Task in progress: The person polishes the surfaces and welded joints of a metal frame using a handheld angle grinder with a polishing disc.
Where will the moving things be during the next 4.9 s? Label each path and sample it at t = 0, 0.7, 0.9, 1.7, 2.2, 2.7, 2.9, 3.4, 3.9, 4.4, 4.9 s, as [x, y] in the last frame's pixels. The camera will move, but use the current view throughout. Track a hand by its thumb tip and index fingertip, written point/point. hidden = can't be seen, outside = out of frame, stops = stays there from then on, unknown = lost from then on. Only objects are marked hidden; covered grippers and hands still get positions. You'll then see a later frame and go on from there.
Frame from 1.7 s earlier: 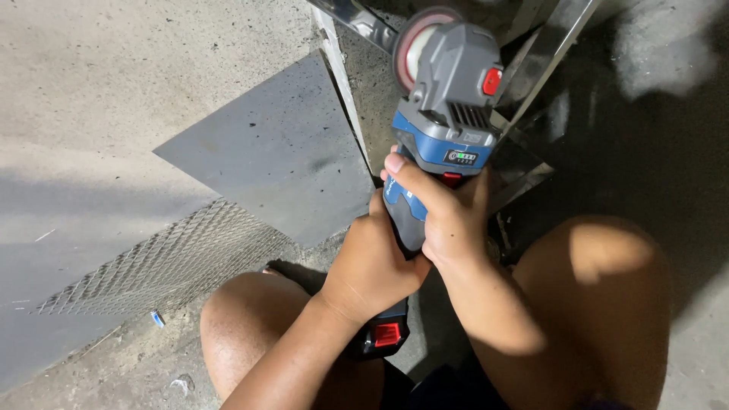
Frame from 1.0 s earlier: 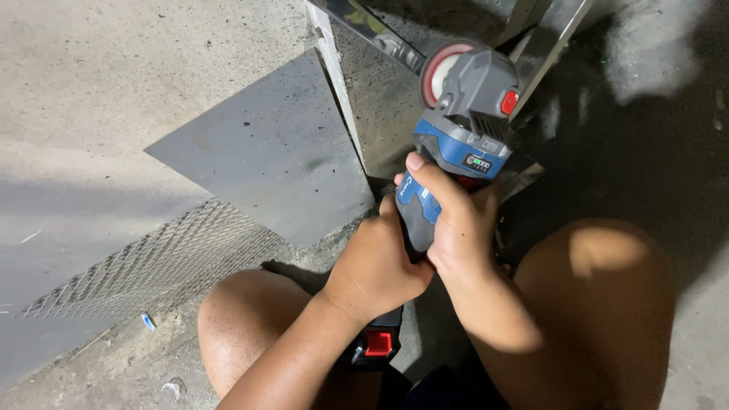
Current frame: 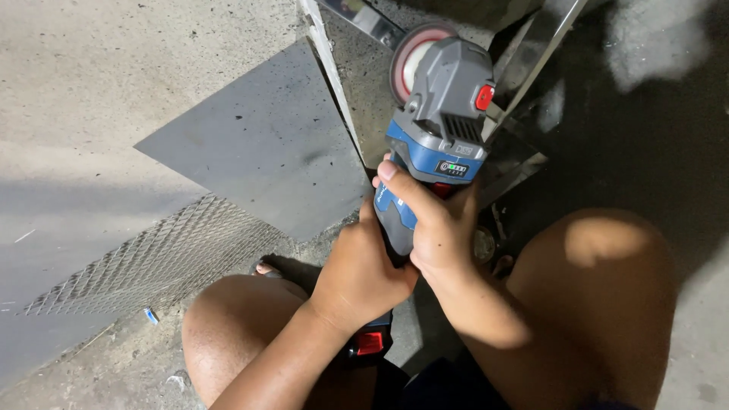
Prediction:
blue and gray cordless angle grinder: [431, 162] [443, 167] [447, 169] [455, 168] [457, 164] [465, 158] [475, 162] [474, 176] [459, 182] stops
left hand: [413, 258]/[375, 204] [420, 263]/[390, 214] [420, 261]/[391, 215] [423, 260]/[397, 210] [426, 257]/[399, 207] [431, 256]/[404, 206] [433, 259]/[406, 208] [448, 269]/[415, 215] [438, 270]/[408, 218] [435, 268]/[406, 215] [432, 267]/[402, 210]
right hand: [370, 162]/[403, 143] [397, 163]/[430, 157] [402, 166]/[437, 160] [418, 163]/[435, 168] [415, 164]/[438, 161] [422, 156]/[451, 149] [432, 152]/[466, 150] [435, 162]/[484, 148] [431, 184]/[461, 148] [434, 182]/[469, 149] [432, 178]/[452, 156]

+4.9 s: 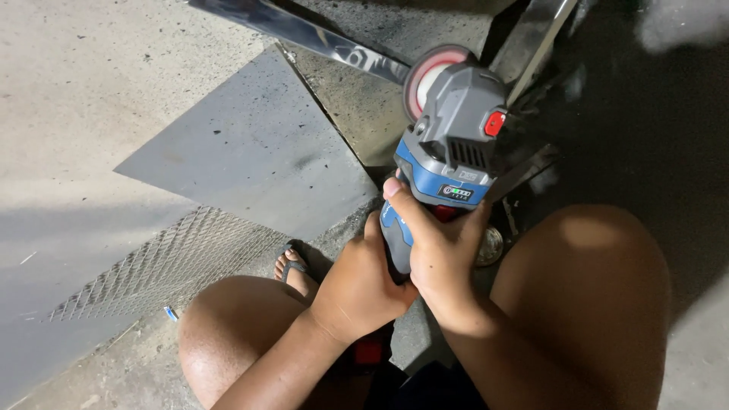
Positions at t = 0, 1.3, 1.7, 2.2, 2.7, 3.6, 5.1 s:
blue and gray cordless angle grinder: [439, 184] [440, 185] [431, 183] [436, 185] [436, 184] [395, 171] [324, 184]
left hand: [413, 277]/[381, 215] [411, 279]/[387, 222] [416, 275]/[389, 224] [412, 279]/[386, 225] [417, 281]/[391, 233] [402, 265]/[361, 202] [360, 267]/[324, 211]
right hand: [396, 190]/[419, 161] [400, 191]/[428, 165] [390, 195]/[413, 158] [396, 192]/[418, 164] [397, 194]/[416, 162] [342, 189]/[385, 123] [259, 210]/[301, 122]

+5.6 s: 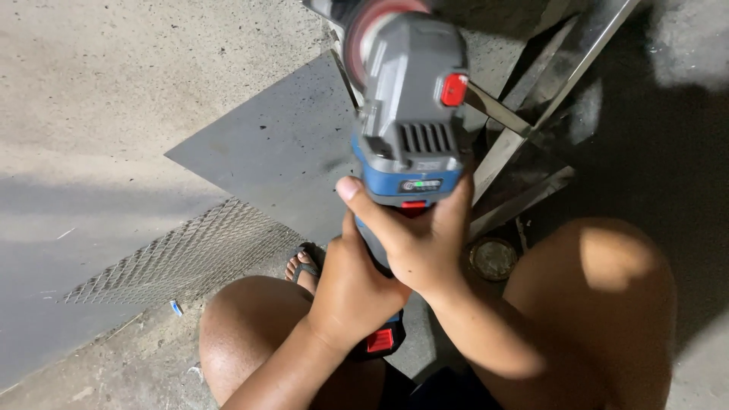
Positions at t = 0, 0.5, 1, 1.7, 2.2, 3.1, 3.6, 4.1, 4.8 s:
blue and gray cordless angle grinder: [404, 182] [415, 188] [446, 195] [444, 179] [443, 178] [422, 168] [436, 167] [442, 169] [424, 169]
left hand: [407, 271]/[374, 211] [409, 274]/[376, 213] [415, 281]/[390, 221] [427, 269]/[400, 206] [421, 268]/[394, 212] [418, 260]/[384, 200] [419, 262]/[386, 199] [417, 268]/[387, 211] [412, 264]/[377, 193]
right hand: [352, 193]/[398, 131] [369, 197]/[412, 140] [409, 198]/[436, 163] [398, 188]/[455, 135] [400, 188]/[449, 136] [374, 180]/[417, 123] [390, 181]/[438, 123] [399, 176]/[421, 141] [378, 184]/[428, 124]

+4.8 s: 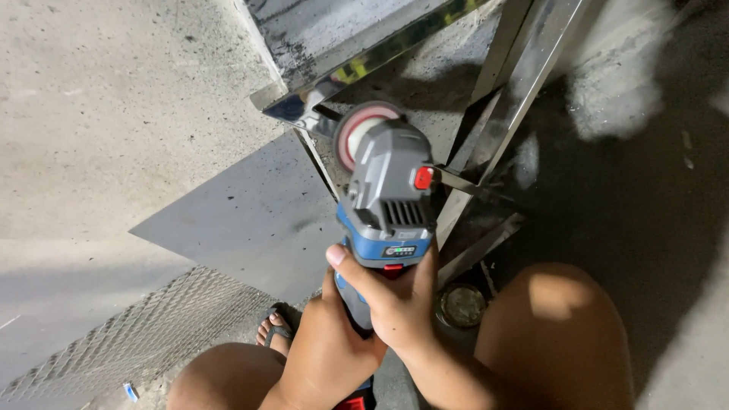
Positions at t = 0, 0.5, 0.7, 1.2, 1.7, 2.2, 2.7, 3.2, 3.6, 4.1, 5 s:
blue and gray cordless angle grinder: [383, 245] [397, 252] [383, 247] [394, 243] [401, 242] [398, 240] [394, 239] [397, 240] [375, 238] [384, 241] [396, 242]
left hand: [381, 329]/[347, 266] [381, 340]/[357, 289] [385, 329]/[356, 275] [387, 331]/[361, 277] [386, 333]/[359, 275] [385, 332]/[359, 278] [384, 333]/[357, 280] [385, 333]/[357, 280] [377, 325]/[346, 273] [376, 334]/[350, 289] [382, 337]/[355, 285]
right hand: [343, 261]/[380, 211] [358, 261]/[377, 231] [344, 264]/[378, 215] [352, 257]/[385, 212] [359, 254]/[388, 216] [354, 253]/[379, 216] [350, 255]/[379, 214] [356, 256]/[382, 218] [330, 256]/[357, 210] [339, 256]/[359, 220] [352, 253]/[369, 228]

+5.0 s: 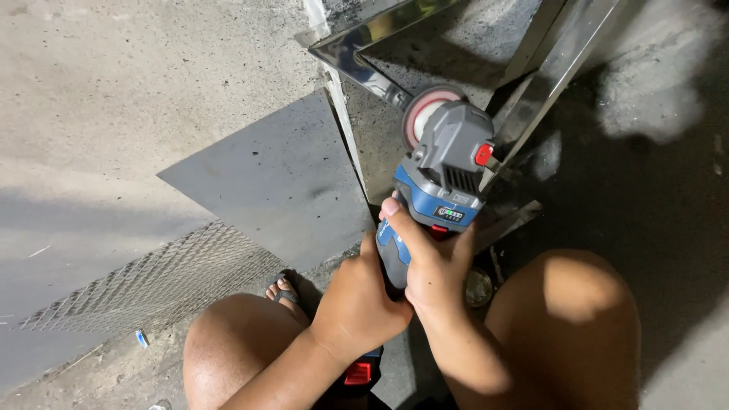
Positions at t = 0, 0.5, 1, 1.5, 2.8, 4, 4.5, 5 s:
blue and gray cordless angle grinder: [433, 206] [403, 197] [438, 206] [432, 203] [507, 283] [535, 356] [543, 331] [547, 322]
left hand: [402, 299]/[379, 247] [403, 284]/[375, 231] [405, 294]/[382, 243] [402, 291]/[382, 235] unknown
right hand: [392, 211]/[413, 187] [361, 208]/[389, 160] [402, 212]/[428, 185] [385, 202]/[426, 186] [488, 286]/[491, 266] [515, 368]/[528, 319] [518, 349]/[529, 302] [525, 335]/[534, 292]

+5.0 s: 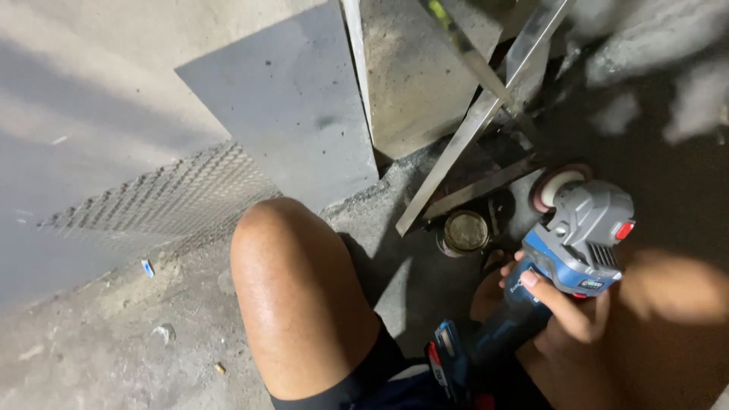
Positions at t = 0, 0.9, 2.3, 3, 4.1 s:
blue and gray cordless angle grinder: [558, 271] [477, 277] [388, 291] [343, 318] [361, 310]
left hand: outside/[97, 310] [493, 347]/[478, 307] [444, 329]/[434, 331] [398, 360]/[389, 325] [400, 350]/[395, 328]
right hand: [532, 284]/[546, 240] [444, 301]/[466, 264] [469, 274]/[473, 263] [481, 204]/[502, 151] [425, 136]/[478, 85]

